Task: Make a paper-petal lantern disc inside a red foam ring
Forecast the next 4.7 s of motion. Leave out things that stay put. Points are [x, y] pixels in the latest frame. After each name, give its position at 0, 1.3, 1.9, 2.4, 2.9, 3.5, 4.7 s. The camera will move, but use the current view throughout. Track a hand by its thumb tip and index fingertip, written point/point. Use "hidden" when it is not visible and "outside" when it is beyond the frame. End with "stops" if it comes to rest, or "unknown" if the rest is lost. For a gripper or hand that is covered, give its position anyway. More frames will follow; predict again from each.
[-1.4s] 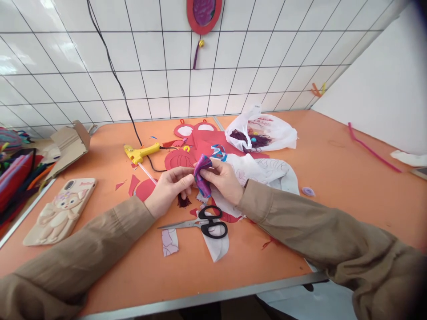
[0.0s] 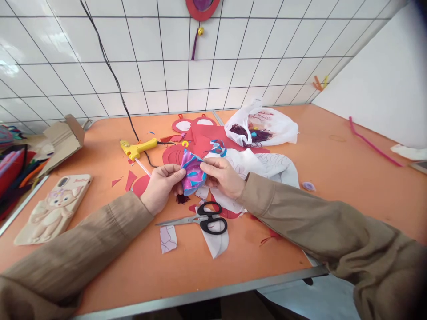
purple, pink and blue patterned piece: [193, 174] [193, 170] [194, 175] [195, 177] [197, 176] [193, 164] [194, 165]
left hand: [191, 169]/[184, 179] [191, 170]/[185, 173] [187, 170]/[186, 167] [186, 173]/[187, 166] [192, 178]/[190, 168] [190, 171]/[183, 173] [191, 172]/[184, 174]
right hand: [196, 164]/[204, 176] [199, 170]/[198, 167] [202, 172]/[199, 170] [203, 174]/[196, 173] [206, 171]/[199, 168] [208, 165]/[195, 159] [203, 169]/[206, 171]

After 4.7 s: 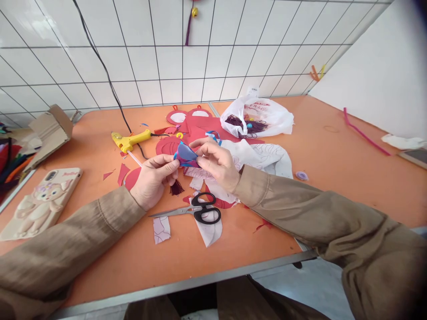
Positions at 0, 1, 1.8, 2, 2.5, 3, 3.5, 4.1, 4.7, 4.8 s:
purple, pink and blue patterned piece: [187, 156] [185, 155] [195, 166] [195, 166] [193, 169] [193, 169] [194, 170] [196, 169] stops
left hand: [184, 162]/[177, 165] [182, 161]/[175, 163] [190, 174]/[190, 177] [188, 174]/[189, 178] [185, 173]/[186, 175] [185, 173]/[186, 176] [188, 176]/[187, 178] [188, 176]/[187, 179] stops
right hand: [196, 159]/[199, 161] [197, 153]/[196, 157] [186, 178]/[180, 152] [187, 172]/[186, 164] [191, 170]/[191, 172] [191, 170]/[193, 173] [192, 167]/[194, 168] [189, 175]/[183, 164] [191, 172]/[184, 167] [191, 172]/[184, 167]

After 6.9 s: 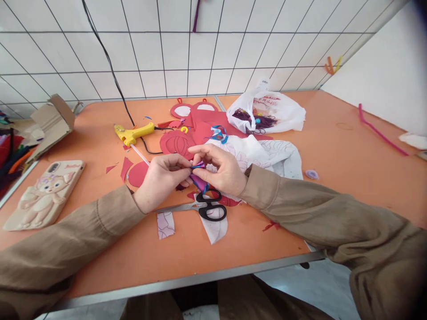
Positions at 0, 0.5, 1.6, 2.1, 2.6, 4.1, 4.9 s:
purple, pink and blue patterned piece: [199, 177] [200, 176] [194, 161] [193, 157] [195, 159] [192, 155] [182, 147]
left hand: [194, 171]/[192, 170] [195, 173]/[192, 170] [194, 159]/[185, 162] [191, 158]/[182, 161] [192, 161]/[181, 161] [190, 160]/[181, 158] [180, 150]/[171, 152]
right hand: [194, 169]/[187, 153] [194, 168]/[197, 168] [191, 175]/[197, 165] [196, 163]/[201, 168] [198, 164]/[201, 166] [197, 160]/[200, 160] [196, 167]/[202, 173]

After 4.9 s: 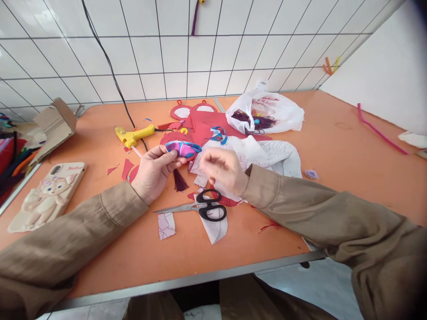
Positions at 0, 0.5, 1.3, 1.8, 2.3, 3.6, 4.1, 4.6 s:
purple, pink and blue patterned piece: [183, 149] [177, 146] [170, 140] [173, 139] [186, 152] [177, 144] [166, 130] [173, 136]
black-handled scissors: [198, 206] [197, 212] [197, 191] [211, 123] [200, 140] [214, 131] [209, 145] hidden
left hand: [180, 152]/[172, 154] [175, 147]/[168, 149] [168, 139]/[156, 146] [171, 140]/[158, 146] [188, 151]/[175, 159] [182, 141]/[181, 143] [171, 126]/[170, 128] [177, 134]/[176, 135]
right hand: [196, 168]/[203, 175] [225, 211]/[209, 212] [215, 190]/[194, 190] [198, 150]/[205, 134] [195, 157]/[198, 142] [202, 148]/[197, 138] [205, 169]/[196, 157] unknown

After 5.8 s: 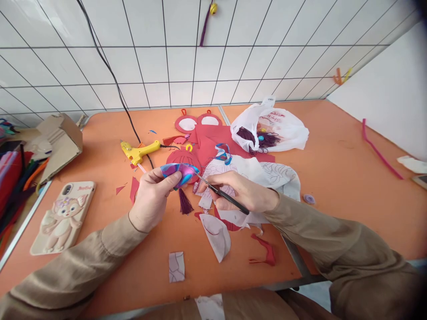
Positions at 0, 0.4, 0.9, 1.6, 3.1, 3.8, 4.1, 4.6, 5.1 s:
purple, pink and blue patterned piece: [181, 173] [181, 174] [180, 174] [180, 174] [179, 175] [182, 178] [186, 181] [184, 180] [187, 182]
left hand: [186, 172]/[185, 169] [186, 172]/[184, 170] [186, 173]/[183, 170] [184, 173]/[182, 172] [182, 172]/[181, 172] [188, 176]/[189, 175] [190, 179]/[193, 177] [190, 177]/[191, 176] [191, 180]/[193, 181]
right hand: [210, 209]/[203, 197] [207, 209]/[206, 198] [207, 210]/[206, 198] [206, 209]/[209, 200] [204, 211]/[214, 203] [219, 215]/[212, 206] [219, 216]/[209, 206] [220, 213]/[207, 205] [214, 213]/[211, 204]

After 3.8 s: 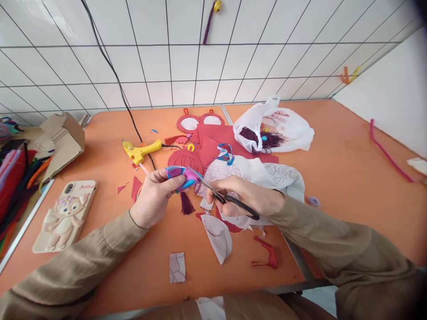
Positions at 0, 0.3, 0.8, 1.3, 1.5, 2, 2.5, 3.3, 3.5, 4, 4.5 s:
purple, pink and blue patterned piece: [184, 178] [188, 181] [185, 180] [188, 182] [188, 182] [188, 182] [187, 182] [192, 189] stops
left hand: [190, 176]/[191, 175] [192, 179]/[195, 177] [192, 177]/[193, 176] [193, 180]/[195, 181] [193, 181]/[195, 181] [193, 180]/[193, 181] [193, 181]/[191, 182] [198, 188]/[197, 189] stops
right hand: [222, 217]/[214, 207] [221, 218]/[211, 207] [223, 215]/[208, 205] [216, 214]/[213, 205] [213, 213]/[213, 204] [216, 214]/[217, 206] [214, 215]/[221, 206] [217, 219]/[216, 209] [217, 221]/[217, 209] [216, 220]/[222, 209] [214, 221]/[222, 210]

